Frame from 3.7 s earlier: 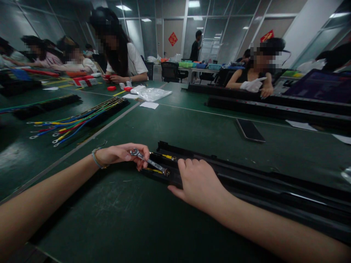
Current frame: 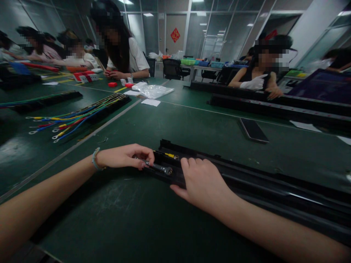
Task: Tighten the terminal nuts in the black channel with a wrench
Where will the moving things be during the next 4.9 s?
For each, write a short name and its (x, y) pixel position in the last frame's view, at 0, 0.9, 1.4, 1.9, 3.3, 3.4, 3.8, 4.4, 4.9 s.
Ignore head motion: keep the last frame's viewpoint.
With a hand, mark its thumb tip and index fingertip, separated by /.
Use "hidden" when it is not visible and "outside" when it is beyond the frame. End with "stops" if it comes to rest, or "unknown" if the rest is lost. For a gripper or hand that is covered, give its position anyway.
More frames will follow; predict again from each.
silver metal wrench: (154, 165) (154, 166) (154, 166) (152, 163) (151, 163) (152, 163) (153, 159) (151, 164) (154, 158)
left hand: (148, 167)/(151, 168) (147, 166)/(151, 167) (146, 165)/(150, 165) (145, 164)/(151, 162) (137, 156)/(143, 160) (137, 157)/(143, 160) (134, 154)/(147, 154) (132, 156)/(144, 160) (130, 153)/(150, 152)

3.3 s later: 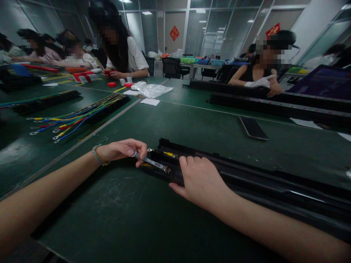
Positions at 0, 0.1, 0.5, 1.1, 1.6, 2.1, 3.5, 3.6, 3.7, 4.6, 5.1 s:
left hand: (136, 154)/(142, 158) (136, 155)/(142, 159) (133, 152)/(146, 153) (131, 154)/(143, 158) (129, 152)/(149, 151) (128, 153)/(144, 156) (129, 153)/(146, 154) (131, 155)/(147, 155) (133, 157)/(148, 157) (141, 161)/(149, 162) (144, 163)/(150, 164)

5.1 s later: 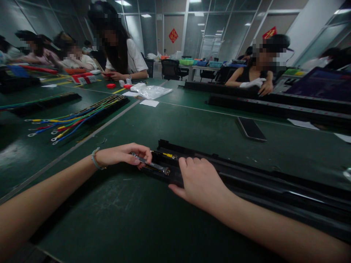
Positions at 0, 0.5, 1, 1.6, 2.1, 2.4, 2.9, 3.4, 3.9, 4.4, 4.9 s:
left hand: (144, 164)/(150, 165) (144, 164)/(149, 165) (145, 164)/(149, 165) (144, 164)/(149, 165) (140, 162)/(149, 162) (137, 161)/(149, 160) (134, 159)/(149, 157) (133, 157)/(149, 155) (133, 156)/(150, 154) (132, 157)/(149, 155) (138, 145)/(148, 151)

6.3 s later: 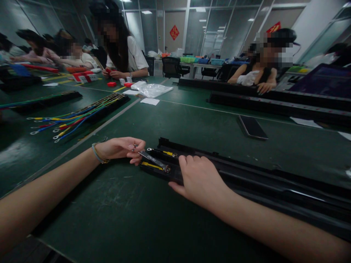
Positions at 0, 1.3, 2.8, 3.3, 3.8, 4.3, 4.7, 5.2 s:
left hand: (136, 149)/(135, 151) (127, 147)/(144, 149) (129, 148)/(148, 149) (131, 149)/(148, 150) (134, 151)/(149, 151) (143, 155)/(150, 153) stops

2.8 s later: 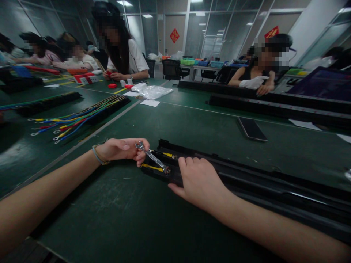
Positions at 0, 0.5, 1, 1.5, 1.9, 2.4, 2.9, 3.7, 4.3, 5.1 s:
left hand: (129, 150)/(148, 151) (131, 151)/(148, 151) (134, 152)/(149, 152) (143, 156)/(150, 155) (144, 157)/(150, 155) (144, 157)/(150, 155) (144, 157)/(150, 155) (145, 158)/(150, 156) (145, 157)/(150, 156) (145, 153)/(147, 154)

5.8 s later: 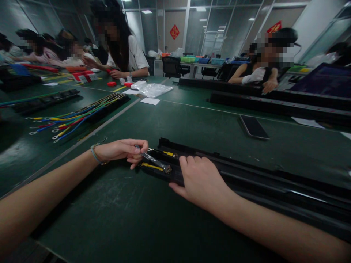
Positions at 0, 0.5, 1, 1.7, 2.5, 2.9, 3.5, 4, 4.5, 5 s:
left hand: (142, 152)/(142, 153) (141, 151)/(144, 150) (131, 154)/(139, 154) (127, 155)/(139, 156) (127, 153)/(148, 150) (126, 154)/(144, 153) (126, 154)/(146, 152) (126, 154)/(146, 152) (133, 157)/(147, 156) (136, 161)/(147, 160)

